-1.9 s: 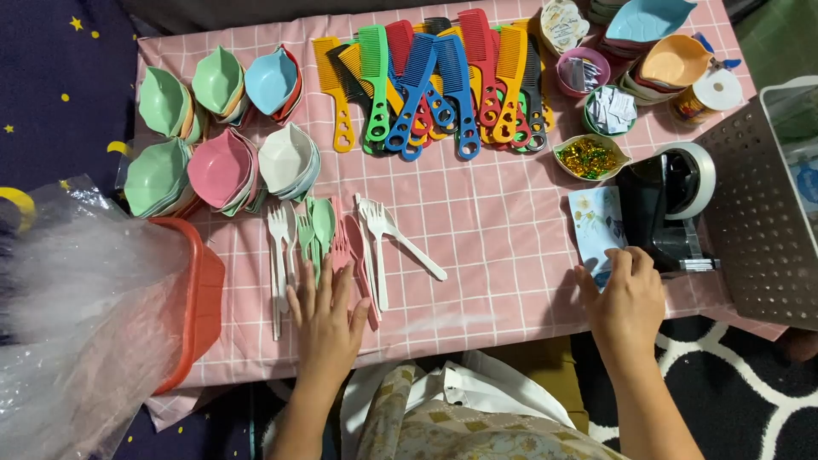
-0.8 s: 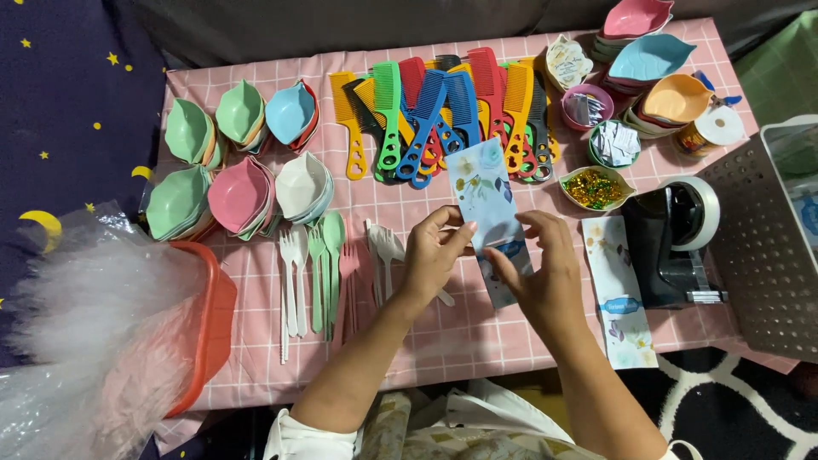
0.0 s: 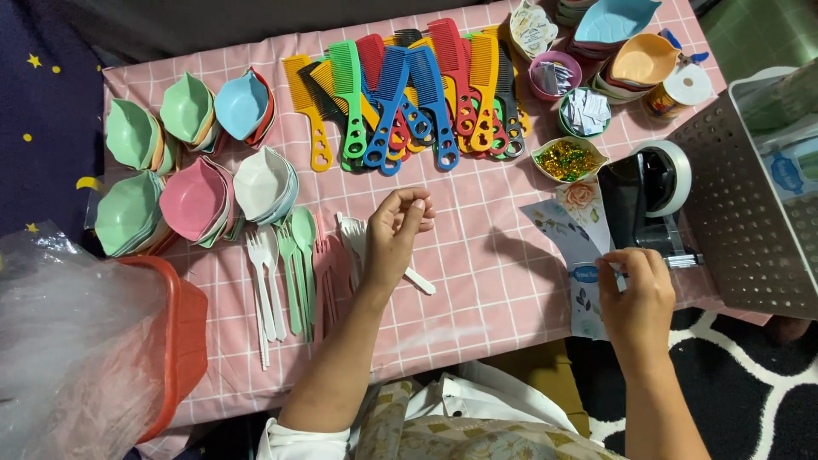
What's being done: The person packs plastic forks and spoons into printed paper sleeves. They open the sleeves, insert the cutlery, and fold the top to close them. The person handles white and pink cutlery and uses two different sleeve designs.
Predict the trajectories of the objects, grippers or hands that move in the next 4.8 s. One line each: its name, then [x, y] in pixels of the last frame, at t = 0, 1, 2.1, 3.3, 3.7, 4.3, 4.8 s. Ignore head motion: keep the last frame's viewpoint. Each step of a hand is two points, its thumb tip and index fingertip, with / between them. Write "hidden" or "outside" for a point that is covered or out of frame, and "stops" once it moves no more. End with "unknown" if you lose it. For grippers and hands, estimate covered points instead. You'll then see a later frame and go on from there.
blue floral paper sleeve: [575, 256] [521, 230] [460, 221] [449, 254] [439, 242] [390, 180] [382, 174]
peach rose paper sleeve with green label: hidden hidden hidden [458, 148] [594, 257] stops
left hand: [419, 202]/[430, 196] [426, 209]/[436, 204] [440, 224]/[441, 225] [422, 208]/[416, 189] [401, 200]/[398, 182] [371, 181]/[355, 163] [389, 180]/[382, 196]
right hand: [605, 264]/[609, 260] [522, 277]/[558, 228] [471, 281]/[493, 238] [475, 175]/[473, 169] [621, 265]/[607, 252] [402, 184]/[405, 186] [400, 185]/[406, 191]

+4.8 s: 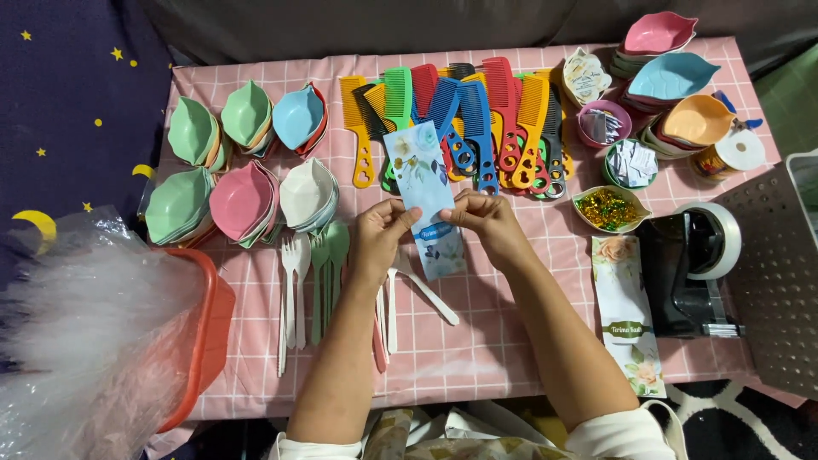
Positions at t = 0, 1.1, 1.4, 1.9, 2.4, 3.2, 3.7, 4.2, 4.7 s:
blue floral paper sleeve: [424, 201] [507, 167] [513, 164] [507, 166] [511, 163] [514, 165] [526, 161] [540, 157] [536, 157]
green comb: [399, 102] [399, 102] [405, 112] [371, 105] [369, 116] stops
blue comb: [441, 109] [441, 109] [441, 109] [441, 109] [454, 129] [414, 113] [401, 123] [401, 123] [404, 113]
black comb: [369, 112] [369, 112] [369, 112] hidden hidden [375, 141] [376, 158] stops
red comb: [424, 92] [424, 92] [424, 92] [424, 92] [424, 92] [428, 114] [424, 85] [436, 117] [436, 117]
left hand: [431, 208]/[422, 222] [402, 206]/[409, 190] [418, 163]/[419, 144] [400, 148]/[384, 114] [434, 143]/[410, 118] [435, 153]/[397, 123] [465, 139]/[436, 108] [497, 189]/[496, 133] [393, 137]/[389, 118]
right hand: [441, 213]/[445, 220] [512, 170]/[509, 177] [522, 169]/[518, 174] [515, 171]/[511, 175] [520, 171]/[516, 173] [524, 171]/[520, 175] [532, 171]/[529, 176] [544, 167]/[541, 173] [540, 167]/[539, 173]

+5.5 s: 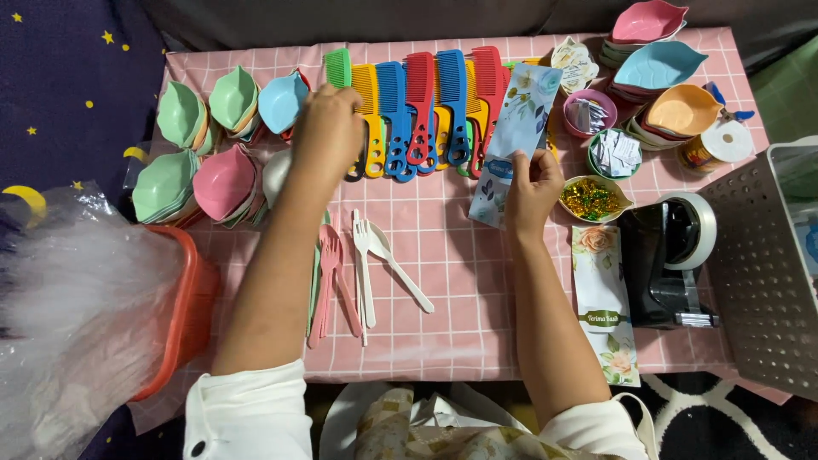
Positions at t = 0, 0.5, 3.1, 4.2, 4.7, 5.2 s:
blue floral paper sleeve: [514, 144] [513, 144] [489, 6] [464, 57] [442, 73] [429, 107]
clear plastic bag: hidden hidden [423, 220] [387, 211] [386, 220] [386, 240]
left hand: [356, 122]/[357, 111] [336, 183]/[318, 135] [427, 166]/[428, 164] [395, 147]/[410, 139] [397, 141]/[411, 143] [373, 122]/[458, 155]
right hand: [520, 153]/[518, 161] [520, 152]/[518, 159] outside [457, 71]/[474, 63] [470, 57]/[491, 82] [447, 72]/outside

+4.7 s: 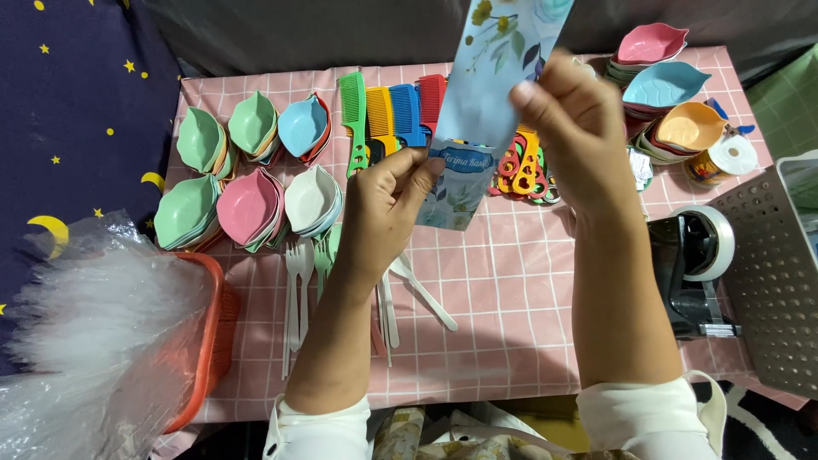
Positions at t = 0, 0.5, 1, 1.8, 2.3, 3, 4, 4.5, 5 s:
blue floral paper sleeve: [486, 102] [468, 133] [449, 175] [346, 175] [398, 207] [450, 245] [465, 212] [454, 206] [432, 205]
white plastic spoon: [422, 291] [422, 291] [422, 291] [423, 294] [465, 237] [505, 163] [506, 162] [467, 192] [439, 220]
clear plastic bag: [428, 243] [424, 262] [419, 283] hidden hidden hidden hidden hidden hidden
left hand: [440, 167]/[449, 167] [415, 149]/[490, 176] [392, 137]/[480, 145] [291, 138]/[384, 150] [366, 167]/[425, 172] [435, 198]/[490, 231] [441, 204]/[489, 241] [429, 199]/[479, 232] [417, 185]/[457, 217]
right hand: [516, 89]/[534, 111] [490, 101]/[545, 14] [489, 109]/[482, 89] [392, 249]/[395, 232] [475, 181]/[470, 171] [538, 119]/[535, 112] [539, 112]/[552, 91] [498, 138]/[490, 130] [469, 164]/[456, 154]

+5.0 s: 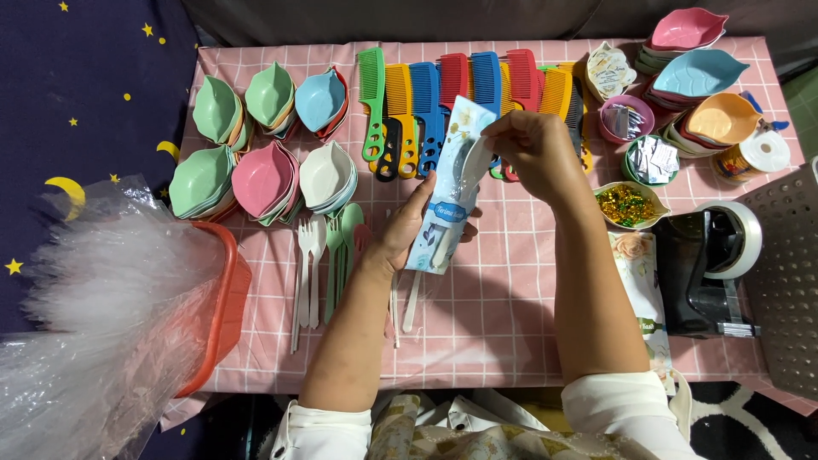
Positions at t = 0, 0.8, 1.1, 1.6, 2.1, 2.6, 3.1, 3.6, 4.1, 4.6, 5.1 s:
blue floral paper sleeve: [452, 185] [386, 159] [388, 161] [449, 191] [476, 215] [470, 211] [461, 204] [454, 199] [419, 176] [363, 163] [365, 164]
white plastic spoon: [463, 198] [396, 163] [399, 165] [459, 198] [487, 222] [477, 222] [469, 216] [458, 211] [421, 186] [367, 174] [369, 174]
white plastic fork: [413, 296] [418, 275] [423, 261] [621, 100] [556, 138] [520, 160] [486, 185] [459, 212] [419, 189] [365, 177] [367, 179]
white chopsticks: [394, 294] [394, 294] [394, 294] [394, 294] [394, 294] [394, 294] [394, 294] [394, 294] [394, 294] [397, 278] [407, 291]
clear plastic bag: hidden [378, 290] [379, 289] [395, 294] [410, 300] [404, 295] [399, 295] [398, 295] [377, 296] [355, 286] [357, 288]
left hand: [439, 164]/[476, 199] [357, 151]/[409, 157] [361, 149]/[412, 160] [435, 180]/[470, 180] [466, 197]/[500, 219] [458, 189]/[496, 211] [454, 175]/[482, 220] [445, 169]/[478, 206] [392, 153]/[440, 182] [327, 149]/[393, 152] [331, 150]/[395, 151]
right hand: [493, 145]/[480, 133] [424, 240]/[427, 231] [437, 227]/[433, 221] [682, 64]/[692, 63] [590, 84]/[599, 84] [543, 104]/[550, 102] [508, 132]/[510, 124] [480, 169]/[476, 158] [477, 125]/[476, 125] [400, 206]/[397, 202] [396, 229]/[392, 211]

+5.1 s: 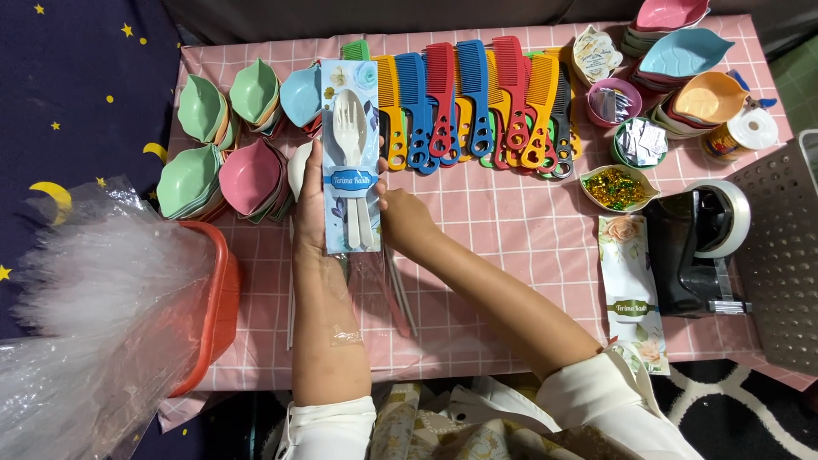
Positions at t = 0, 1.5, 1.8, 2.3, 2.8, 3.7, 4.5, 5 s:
blue floral paper sleeve: [350, 156] [439, 184] [440, 187] [438, 185] [433, 182] [436, 192] [429, 219] [457, 159]
white plastic spoon: [354, 166] [444, 193] [445, 197] [442, 198] [439, 195] [441, 202] [434, 223] hidden
white plastic fork: [350, 170] [439, 197] [440, 200] [438, 199] [434, 196] [435, 205] [429, 224] hidden
white chopsticks: [397, 281] [511, 43] [482, 75] [448, 139] [435, 166] [429, 186] [414, 214] [442, 154]
clear plastic bag: [348, 281] hidden hidden hidden hidden hidden [422, 251] [453, 162]
left hand: [315, 144]/[380, 143] [419, 168]/[464, 186] [422, 169]/[469, 190] [422, 167]/[466, 188] [414, 162]/[462, 180] [445, 200]/[459, 175] [452, 189]/[453, 160] [437, 199]/[450, 173]
right hand: [387, 222]/[382, 204] outside [501, 9]/[501, 12] [462, 64]/[454, 74] [449, 87]/[444, 87] [447, 98]/[438, 101] [436, 146]/[430, 141] [484, 102]/[483, 97]

